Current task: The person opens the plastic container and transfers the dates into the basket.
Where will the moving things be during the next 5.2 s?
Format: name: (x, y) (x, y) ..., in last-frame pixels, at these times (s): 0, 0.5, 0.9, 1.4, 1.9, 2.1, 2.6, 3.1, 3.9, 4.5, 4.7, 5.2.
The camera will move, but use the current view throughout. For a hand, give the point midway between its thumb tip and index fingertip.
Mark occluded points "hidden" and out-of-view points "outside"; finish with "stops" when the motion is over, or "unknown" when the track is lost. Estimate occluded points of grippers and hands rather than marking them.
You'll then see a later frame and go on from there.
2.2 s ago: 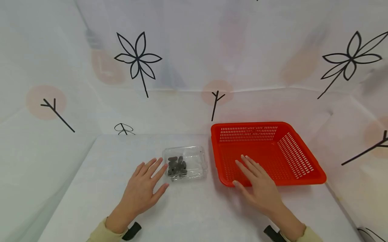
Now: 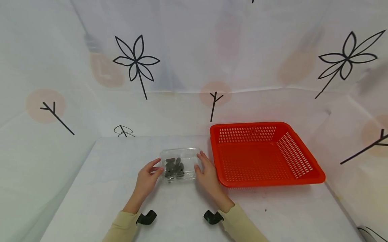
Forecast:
left hand: (167, 164) (167, 164) (167, 170) stops
right hand: (202, 160) (198, 163) (187, 175) (186, 176) (182, 178) (181, 177) (174, 177) (172, 176) (171, 172) (172, 174) (176, 174) (191, 173)

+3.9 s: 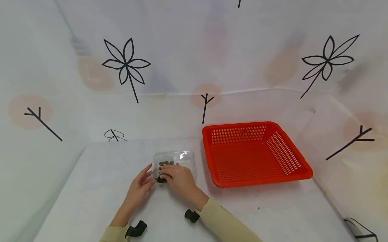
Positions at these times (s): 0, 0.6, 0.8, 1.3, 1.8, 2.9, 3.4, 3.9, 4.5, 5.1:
right hand: (164, 174) (166, 176) (169, 177) (185, 175) (190, 174) (190, 160) (192, 153) (196, 149) (191, 145) (176, 150)

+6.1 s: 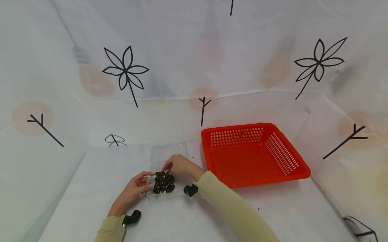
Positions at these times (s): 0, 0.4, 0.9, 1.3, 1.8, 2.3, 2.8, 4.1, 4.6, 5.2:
dark brown date: (167, 175) (167, 177) (167, 179) (167, 177) (174, 165) (197, 150) (218, 148) (227, 159) stops
right hand: (172, 172) (172, 178) (172, 180) (172, 177) (177, 166) (201, 152) (223, 148) (234, 154) (224, 145) (201, 146)

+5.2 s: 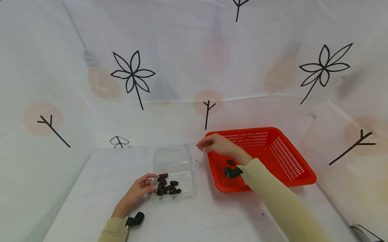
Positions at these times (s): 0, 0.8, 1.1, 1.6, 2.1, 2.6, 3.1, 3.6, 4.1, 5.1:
dark brown date: (174, 183) (174, 183) (174, 183) (174, 183) (173, 183) (173, 181) (176, 178) (187, 165) (216, 152) (243, 161)
right hand: (205, 149) (181, 165) (178, 174) (177, 181) (176, 185) (176, 183) (178, 178) (190, 164) (220, 151) (248, 160)

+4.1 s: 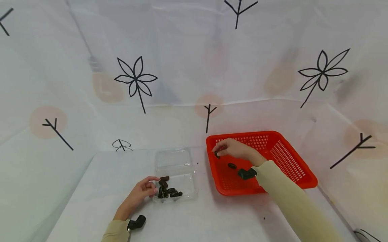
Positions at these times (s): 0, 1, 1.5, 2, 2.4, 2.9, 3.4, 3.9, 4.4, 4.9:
dark brown date: (217, 155) (244, 164) (240, 166) stops
right hand: (221, 154) (249, 163) (248, 163) (237, 156) (219, 154) (198, 163) (184, 174) (182, 192) (182, 195) (179, 193)

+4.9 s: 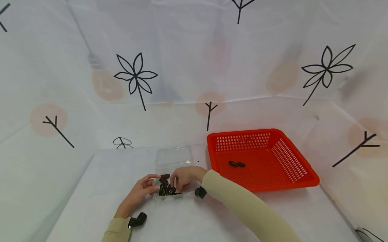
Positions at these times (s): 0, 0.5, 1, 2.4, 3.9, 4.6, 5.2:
dark brown date: (173, 191) (172, 193) (173, 192) (210, 155) (248, 167) stops
right hand: (180, 191) (178, 193) (177, 192) (216, 156) (256, 163) (236, 152) (214, 159)

